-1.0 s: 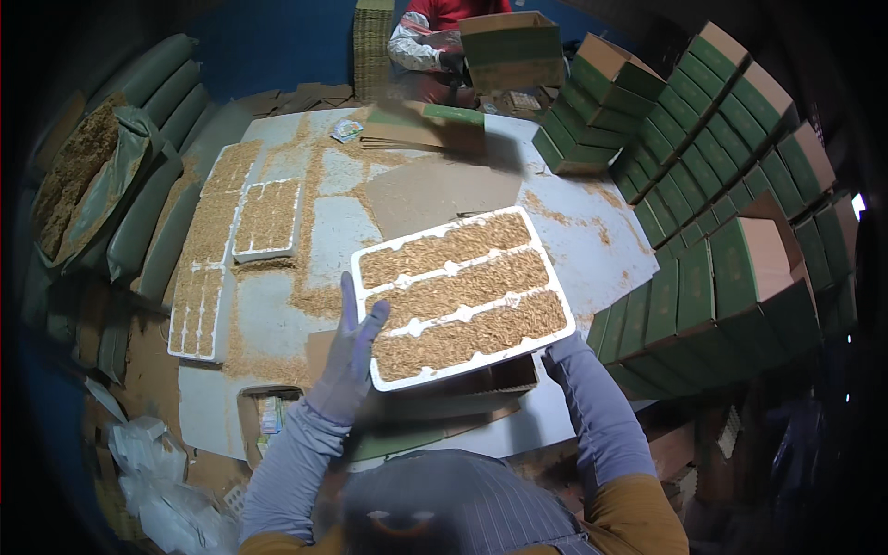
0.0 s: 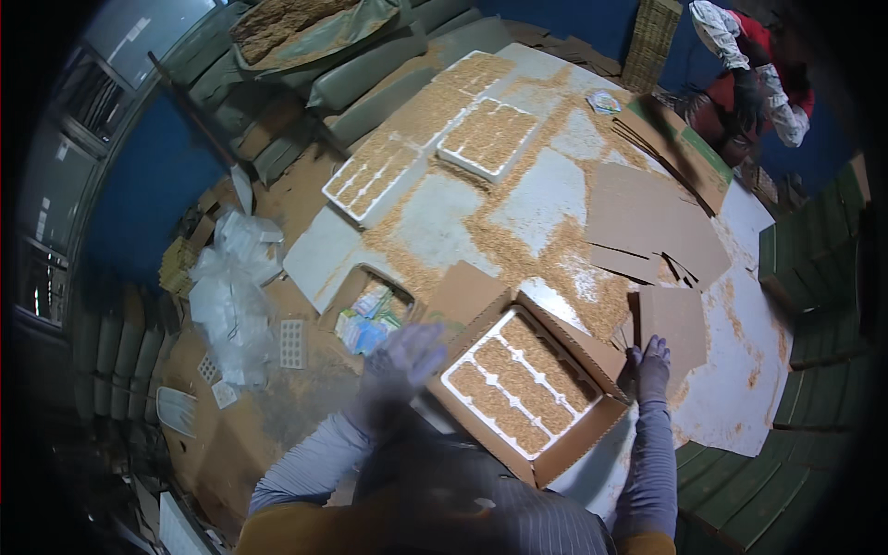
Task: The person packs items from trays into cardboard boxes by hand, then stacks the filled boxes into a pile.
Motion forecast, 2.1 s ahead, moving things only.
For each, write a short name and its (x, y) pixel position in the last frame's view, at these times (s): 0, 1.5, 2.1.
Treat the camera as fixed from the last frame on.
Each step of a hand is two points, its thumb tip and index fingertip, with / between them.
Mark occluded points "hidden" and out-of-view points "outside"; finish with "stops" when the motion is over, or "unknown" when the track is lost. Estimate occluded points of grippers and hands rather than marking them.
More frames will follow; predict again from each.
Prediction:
green and brown cardboard box: (524, 388) (515, 372) (583, 552)
brown cardboard divider sheet: (670, 330) (517, 369) outside
small printed leaflet: hidden (497, 370) (574, 537)
left hand: (440, 360)/(435, 346) (485, 341)/(478, 309) (658, 451)/(676, 417)
right hand: (631, 346)/(657, 335) (561, 397)/(582, 385) outside

